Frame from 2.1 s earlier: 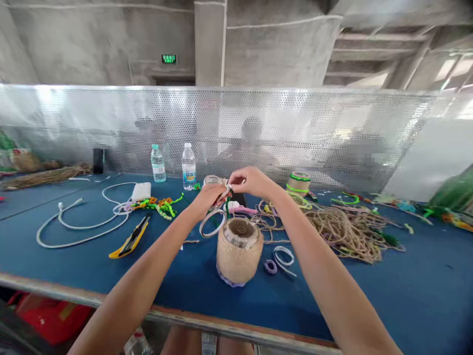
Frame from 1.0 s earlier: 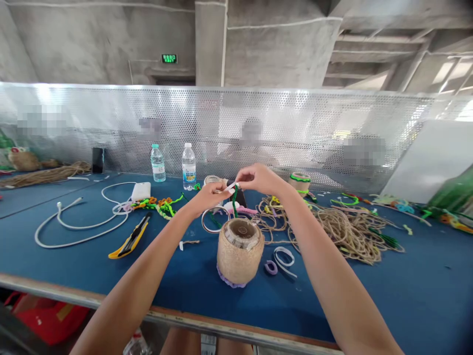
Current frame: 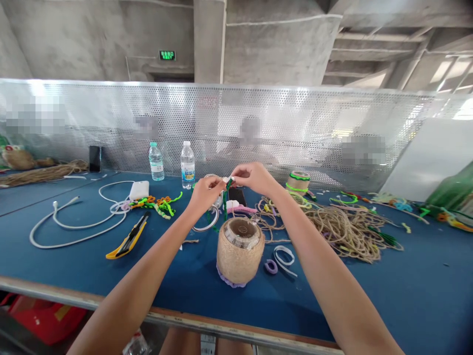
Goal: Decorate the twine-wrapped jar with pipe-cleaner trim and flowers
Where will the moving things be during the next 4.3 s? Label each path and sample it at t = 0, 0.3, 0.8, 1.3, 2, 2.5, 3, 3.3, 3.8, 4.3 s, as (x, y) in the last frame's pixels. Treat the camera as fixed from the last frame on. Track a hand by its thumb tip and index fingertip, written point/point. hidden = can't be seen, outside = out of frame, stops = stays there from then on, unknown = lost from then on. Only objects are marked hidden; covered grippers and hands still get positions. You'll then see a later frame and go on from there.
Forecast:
left hand: (224, 183)/(225, 191) (222, 182)/(225, 193) (225, 179)/(224, 194) (225, 182)/(229, 191) (229, 186)/(231, 194) (228, 188)/(230, 188) (227, 189)/(232, 194) (228, 190)/(235, 195) (227, 190)/(232, 199) (228, 188)/(230, 194)
right hand: (232, 181)/(232, 183) (231, 179)/(230, 181) (230, 176)/(229, 179) (233, 178)/(231, 174) (229, 179)/(224, 181) (230, 177)/(223, 178) (230, 175)/(224, 177) (230, 176)/(224, 179) (229, 175)/(225, 173) (226, 180)/(228, 182)

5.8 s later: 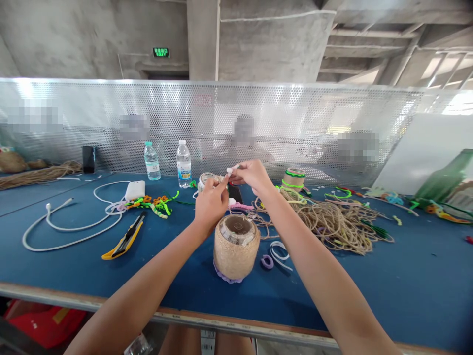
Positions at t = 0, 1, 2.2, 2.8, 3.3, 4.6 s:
left hand: (224, 190)/(228, 176) (224, 188)/(221, 176) (217, 179)/(217, 175) (215, 180)/(217, 177) (216, 187)/(215, 184) (226, 194)/(230, 175)
right hand: (228, 170)/(230, 173) (223, 169)/(227, 174) (225, 168)/(227, 171) (217, 169)/(221, 174) (222, 171)/(225, 179) (232, 167)/(232, 173)

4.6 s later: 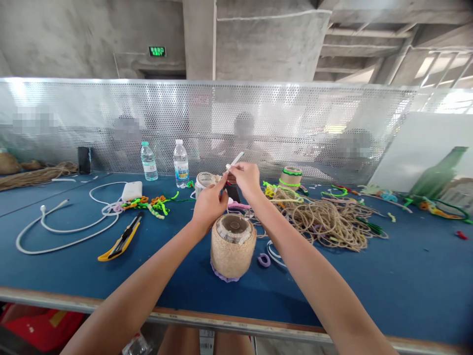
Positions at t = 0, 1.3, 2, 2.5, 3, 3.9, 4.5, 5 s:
white and green pipe-cleaner strand: (229, 168) (237, 172) (241, 167) (241, 165) (235, 167) (233, 165) (237, 166) (231, 163)
left hand: (223, 194)/(226, 174) (226, 198)/(222, 187) (217, 194)/(228, 175) (219, 195)/(230, 176) (217, 191)/(225, 171) (216, 187)/(221, 169) (219, 187)/(226, 175) (220, 183)/(225, 169)
right hand: (228, 166)/(228, 172) (239, 157)/(239, 165) (243, 158)/(241, 163) (245, 154)/(240, 160) (233, 164)/(235, 153) (230, 169)/(227, 163) (238, 169)/(234, 164) (230, 162)/(229, 163)

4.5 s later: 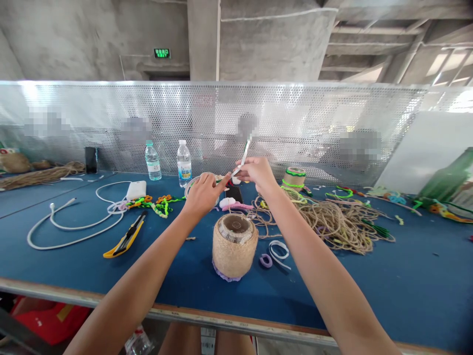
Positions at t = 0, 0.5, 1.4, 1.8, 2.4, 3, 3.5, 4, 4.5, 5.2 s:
white and green pipe-cleaner strand: (239, 167) (233, 163) (248, 150) (280, 148) (277, 147) (249, 183) (243, 186) (239, 194) (242, 194) (237, 196)
left hand: (221, 187)/(229, 175) (222, 183)/(228, 169) (236, 166)/(242, 159) (261, 161)/(276, 154) (253, 159)/(263, 154) (223, 192)/(232, 188) (224, 196)/(234, 190) (221, 202)/(229, 196) stops
right hand: (240, 169)/(237, 164) (233, 162)/(232, 163) (246, 154)/(241, 150) (275, 150)/(272, 148) (272, 146)/(271, 145) (250, 179)/(249, 179) (238, 187)/(240, 188) (236, 193)/(232, 190) (243, 193)/(237, 192) (232, 195)/(234, 196)

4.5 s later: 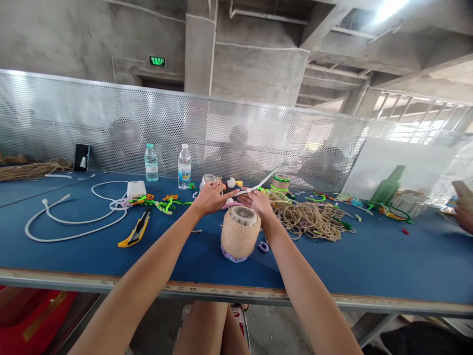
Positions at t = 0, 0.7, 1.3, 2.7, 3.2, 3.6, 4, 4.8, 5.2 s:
white and green pipe-cleaner strand: (247, 190) (242, 192) (246, 192) (242, 192) (241, 192) (240, 192) (244, 189) (246, 187) (236, 191)
left hand: (225, 196)/(238, 190) (228, 198)/(238, 191) (228, 199)/(231, 190) (232, 198)/(234, 193) (230, 195)/(229, 194) (233, 195)/(231, 193) (231, 197)/(229, 188) (227, 196)/(224, 194) (229, 197)/(226, 195)

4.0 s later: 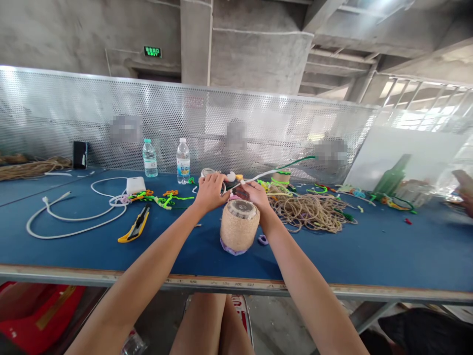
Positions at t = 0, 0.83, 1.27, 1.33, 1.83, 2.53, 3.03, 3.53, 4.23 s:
white and green pipe-cleaner strand: (242, 182) (244, 181) (235, 185) (234, 186) (240, 184) (248, 184) (252, 185) (247, 186) (247, 185)
left hand: (229, 191)/(227, 181) (226, 190)/(222, 188) (227, 191)/(225, 189) (229, 192)/(226, 189) (225, 193)/(231, 186) (226, 195)/(235, 188) (228, 198)/(242, 189) (226, 199)/(240, 191) (223, 192)/(239, 185)
right hand: (238, 181)/(241, 183) (241, 179)/(243, 180) (231, 183)/(232, 180) (230, 184)/(232, 184) (241, 179)/(241, 182) (255, 181)/(256, 176) (259, 181)/(259, 180) (248, 184)/(248, 181) (248, 182)/(250, 183)

